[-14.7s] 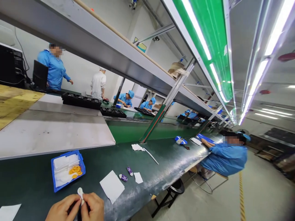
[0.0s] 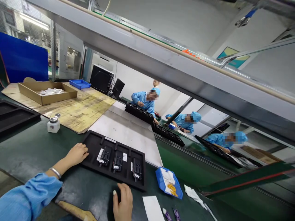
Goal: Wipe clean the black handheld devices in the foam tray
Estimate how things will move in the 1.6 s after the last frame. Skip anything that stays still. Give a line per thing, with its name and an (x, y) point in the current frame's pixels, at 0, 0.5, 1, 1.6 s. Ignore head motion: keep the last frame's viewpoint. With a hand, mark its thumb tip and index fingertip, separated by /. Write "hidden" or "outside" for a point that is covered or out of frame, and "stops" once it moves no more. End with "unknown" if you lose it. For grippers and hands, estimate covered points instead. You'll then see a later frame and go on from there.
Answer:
black foam tray: (113, 161) (99, 177) (99, 197) (103, 191)
left hand: (90, 150)/(86, 154) (76, 214)/(73, 219) (84, 210)/(103, 198) outside/(86, 205)
right hand: (117, 192)/(118, 185) (122, 184)/(128, 181) (123, 174)/(126, 164) (120, 169)/(121, 160)

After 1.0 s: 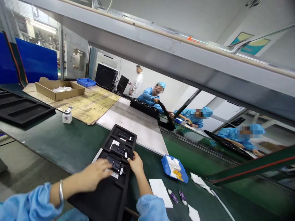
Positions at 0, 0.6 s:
left hand: (98, 182)/(114, 174) (99, 192)/(99, 179)
right hand: (129, 159)/(132, 151) (127, 155)/(128, 148)

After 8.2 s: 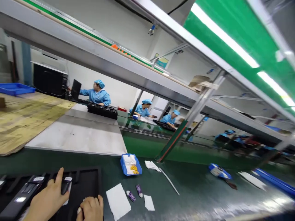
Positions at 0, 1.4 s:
black foam tray: (51, 193) (38, 214)

